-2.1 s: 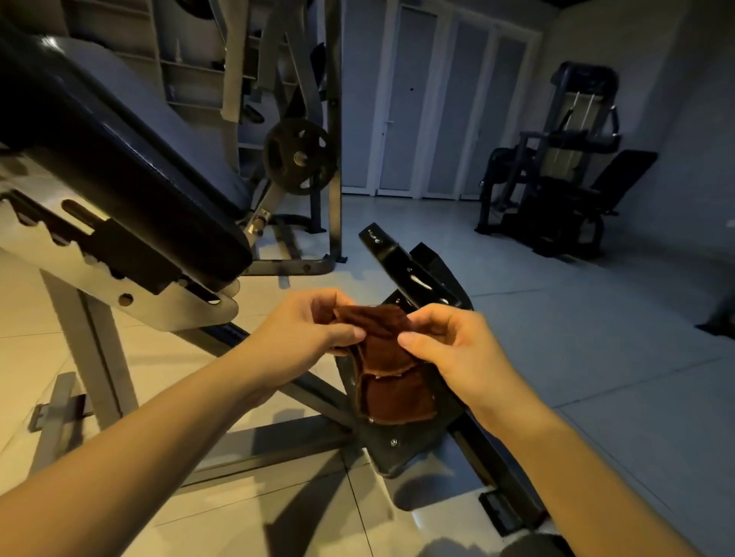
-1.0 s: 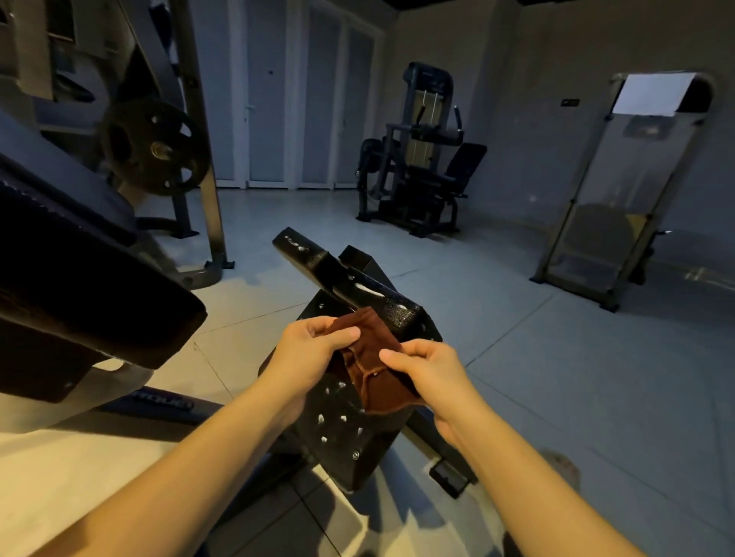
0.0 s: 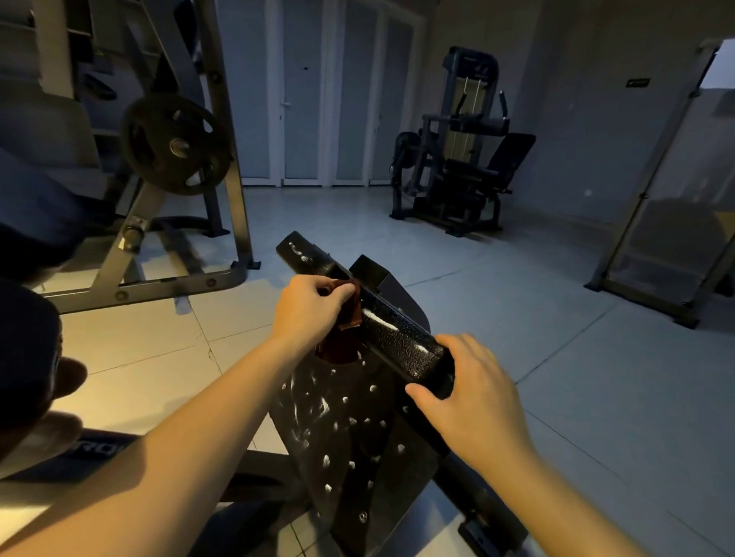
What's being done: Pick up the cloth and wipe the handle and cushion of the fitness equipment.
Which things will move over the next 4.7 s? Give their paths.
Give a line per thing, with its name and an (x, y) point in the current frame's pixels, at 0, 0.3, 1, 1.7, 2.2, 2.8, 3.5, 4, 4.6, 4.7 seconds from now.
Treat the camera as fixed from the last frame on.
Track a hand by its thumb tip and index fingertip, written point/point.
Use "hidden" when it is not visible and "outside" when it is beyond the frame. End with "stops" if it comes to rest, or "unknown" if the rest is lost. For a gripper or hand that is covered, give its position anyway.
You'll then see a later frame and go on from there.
reddish-brown cloth: (343, 319) (343, 321) (395, 379) (358, 320) (358, 329) (402, 354) (395, 343) (378, 329) (354, 319) (336, 315)
left hand: (352, 283)/(349, 285) (353, 295)/(350, 285) (402, 359)/(408, 340) (364, 313)/(362, 293) (368, 325)/(370, 308) (406, 350)/(411, 324) (398, 337)/(403, 314) (385, 324)/(387, 303) (361, 295)/(359, 280) (340, 286)/(336, 280)
right hand: (405, 381)/(428, 335) (404, 384)/(429, 341) (409, 384)/(431, 341) (415, 392)/(437, 347) stops

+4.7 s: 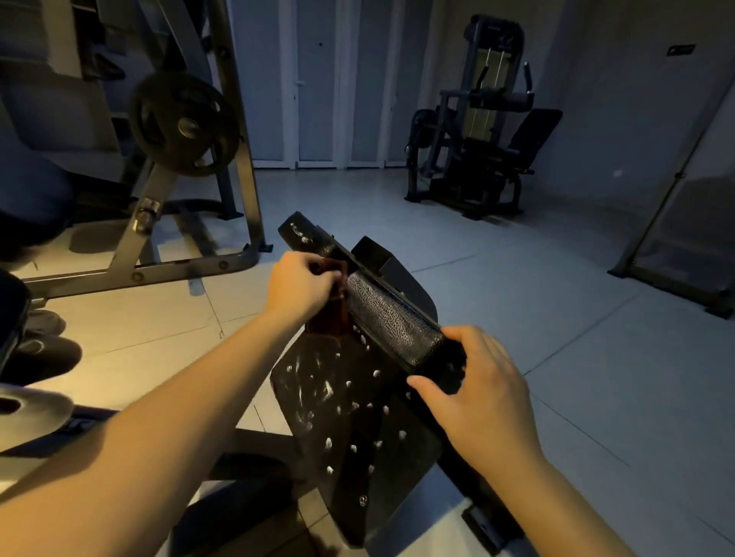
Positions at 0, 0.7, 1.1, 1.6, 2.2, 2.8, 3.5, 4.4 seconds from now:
reddish-brown cloth: (334, 299) (344, 301) (342, 298) (344, 301) (345, 289) (391, 365) (364, 325) (391, 330)
left hand: (339, 268)/(335, 262) (356, 281)/(358, 266) (347, 277)/(346, 263) (349, 278)/(349, 264) (348, 282)/(351, 267) (400, 345)/(410, 331) (374, 289)/(377, 274) (402, 328)/(408, 314)

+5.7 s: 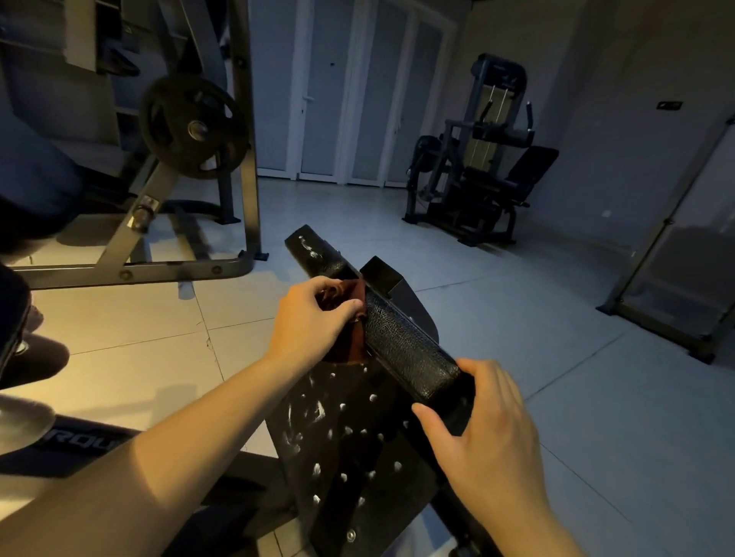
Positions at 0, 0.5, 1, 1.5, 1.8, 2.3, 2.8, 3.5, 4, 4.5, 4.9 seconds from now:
reddish-brown cloth: (350, 322) (358, 305) (353, 324) (365, 334) (358, 338) (401, 348) (368, 319) (399, 335) (405, 363) (421, 369) (404, 449)
left hand: (358, 298)/(350, 286) (356, 302)/(360, 278) (350, 308)/(356, 286) (362, 336)/(377, 315) (357, 333)/(369, 312) (399, 346)/(412, 325) (374, 295)/(355, 267) (395, 327)/(400, 301) (399, 351)/(411, 327) (403, 360)/(423, 339) (391, 429)/(409, 415)
right hand: (407, 412)/(447, 371) (409, 409)/(447, 371) (410, 408)/(446, 371) (409, 407)/(447, 366) (410, 405)/(448, 367) (409, 408)/(447, 370) (407, 409)/(446, 367) (409, 408)/(446, 371) (412, 407)/(447, 371) (442, 407)/(451, 367) (473, 418)/(461, 424)

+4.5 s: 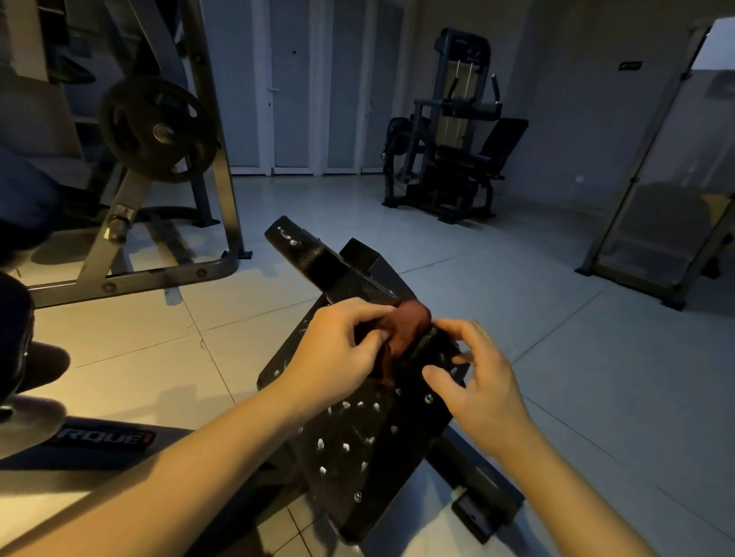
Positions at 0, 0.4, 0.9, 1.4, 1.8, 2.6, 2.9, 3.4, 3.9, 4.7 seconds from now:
reddish-brown cloth: (401, 333) (391, 402) (369, 502) (368, 470) (368, 440) (387, 375) (402, 377) (402, 379) (389, 373) (390, 369)
left hand: (384, 327)/(400, 306) (378, 387)/(392, 372) (357, 449)/(369, 400) (365, 434)/(360, 439) (367, 422)/(364, 415) (373, 353)/(376, 346) (396, 368)/(393, 351) (398, 365)/(397, 353) (385, 361)/(387, 351) (378, 351)/(375, 341)
right hand: (423, 363)/(427, 328) (449, 368)/(439, 375) (377, 459)/(374, 447) (393, 437)/(391, 439) (424, 429)/(420, 431) (425, 324)/(413, 325) (408, 351)/(412, 317) (408, 356)/(410, 318) (406, 358)/(410, 317) (419, 358)/(416, 319)

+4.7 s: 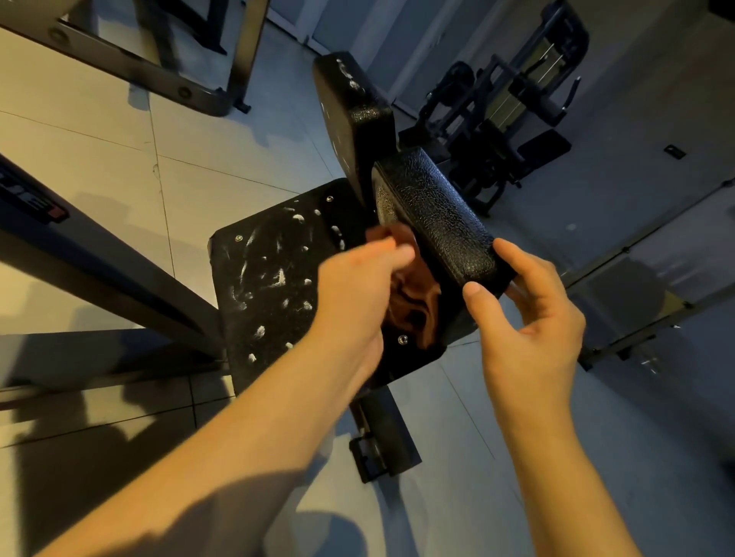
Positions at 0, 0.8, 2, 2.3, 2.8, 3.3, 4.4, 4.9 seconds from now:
reddish-brown cloth: (411, 285) (442, 354) (442, 348) (431, 326) (432, 326) (407, 295) (388, 262) (398, 262)
left hand: (408, 258)/(409, 246) (438, 328)/(429, 315) (438, 313)/(430, 293) (428, 302)/(420, 282) (425, 294)/(420, 281) (404, 262)/(399, 247) (386, 236)/(375, 216) (393, 230)/(381, 218)

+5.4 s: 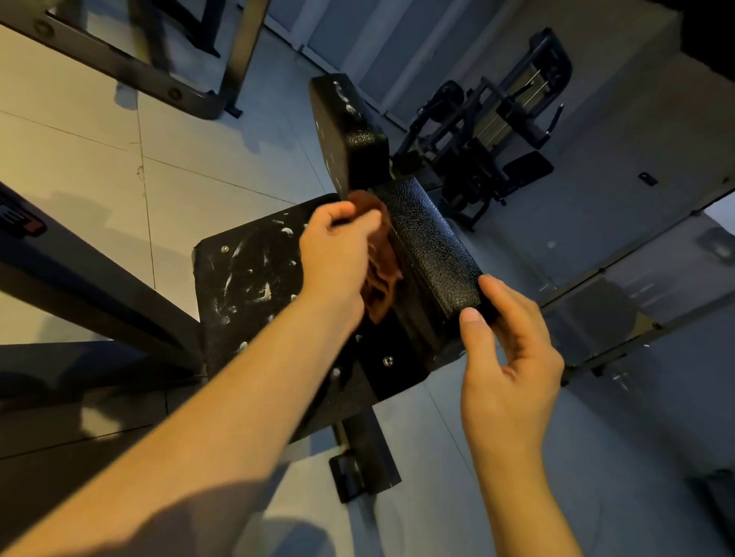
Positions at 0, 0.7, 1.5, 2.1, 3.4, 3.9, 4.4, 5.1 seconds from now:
reddish-brown cloth: (378, 255) (362, 263) (403, 357) (404, 315) (398, 285) (398, 309) (385, 261) (389, 304)
left hand: (376, 220)/(362, 211) (364, 234)/(360, 220) (403, 330)/(401, 313) (395, 273)/(388, 265) (399, 247)/(389, 239) (398, 281)/(397, 267) (381, 236)/(379, 223) (384, 272)/(381, 260)
right hand: (473, 311)/(484, 274) (473, 314)/(485, 275) (470, 317)/(484, 276) (466, 316)/(482, 275) (461, 320)/(482, 276) stops

